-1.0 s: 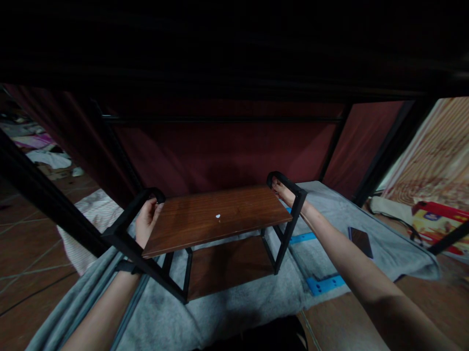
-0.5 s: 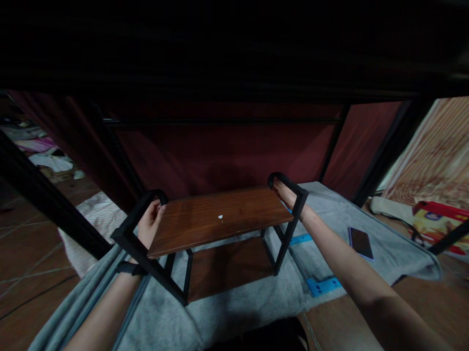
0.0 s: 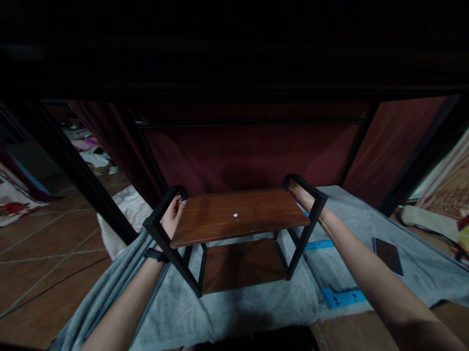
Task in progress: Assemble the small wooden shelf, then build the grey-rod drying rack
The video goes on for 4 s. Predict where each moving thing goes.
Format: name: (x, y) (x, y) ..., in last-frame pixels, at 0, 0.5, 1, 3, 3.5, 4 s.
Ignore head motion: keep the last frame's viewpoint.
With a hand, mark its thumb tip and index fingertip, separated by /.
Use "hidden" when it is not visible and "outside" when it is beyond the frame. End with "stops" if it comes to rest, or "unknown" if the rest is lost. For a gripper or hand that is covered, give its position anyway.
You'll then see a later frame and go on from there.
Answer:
left hand: (187, 202)/(187, 200) (187, 203)/(186, 200) (187, 205)/(185, 199) (192, 294)/(192, 291) (197, 290)/(197, 289) (200, 291)/(197, 297)

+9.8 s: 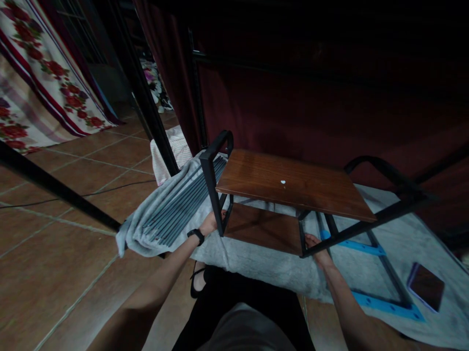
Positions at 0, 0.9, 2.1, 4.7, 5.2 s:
small wooden shelf with black frame: (280, 200) (279, 199) (275, 199) hidden outside
left hand: (228, 217)/(229, 216) (226, 223)/(228, 219) (221, 218)/(218, 217) unknown

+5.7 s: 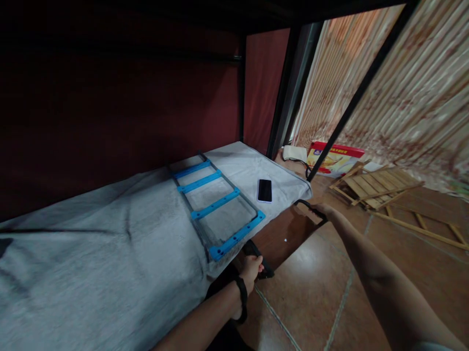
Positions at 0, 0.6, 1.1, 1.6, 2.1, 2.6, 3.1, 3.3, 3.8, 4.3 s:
small wooden shelf with black frame: (286, 239) (286, 236) (286, 237) (285, 238) (285, 239) (280, 244) (237, 276) hidden hidden hidden
left hand: (268, 254)/(263, 266) (269, 256)/(271, 262) (271, 257)/(273, 263) (269, 257)/(270, 262) (271, 258)/(269, 262) (219, 294)/(223, 300) (54, 339)/(48, 326) outside (35, 281)/(25, 273) (62, 227)/(56, 223)
right hand: (307, 205)/(310, 211) (301, 203)/(306, 207) (304, 201)/(304, 207) (305, 206)/(304, 206) (306, 208)/(309, 204) (295, 207)/(294, 199) (179, 265)/(173, 252) (170, 281)/(163, 268) (144, 235)/(146, 225) (126, 210)/(133, 200)

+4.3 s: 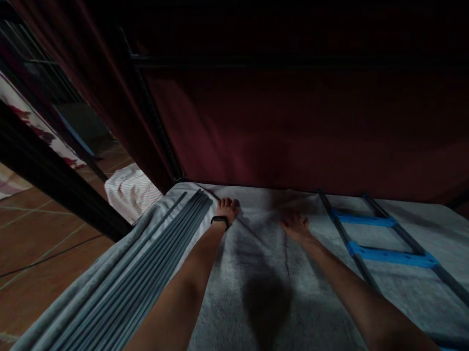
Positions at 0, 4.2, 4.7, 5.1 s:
grey rack side frame with blue crossbars: (394, 258) (235, 330) (230, 342) (226, 330)
right hand: (280, 221)/(284, 212) outside outside outside

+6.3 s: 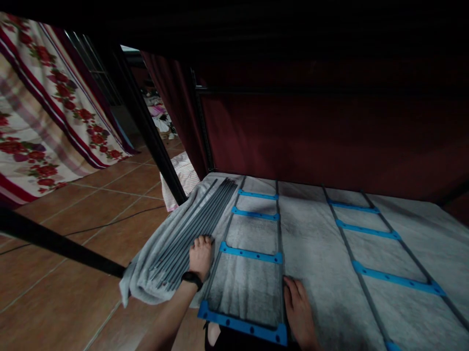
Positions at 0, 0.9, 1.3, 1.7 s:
grey rod: hidden (283, 229) (350, 178) (343, 149)
left hand: (205, 246)/(207, 243) (255, 267)/(260, 260) (234, 233)/(232, 222) (228, 233)/(229, 222)
right hand: (287, 291)/(283, 279) (281, 254)/(277, 248) (318, 190)/(319, 202) (304, 177)/(304, 186)

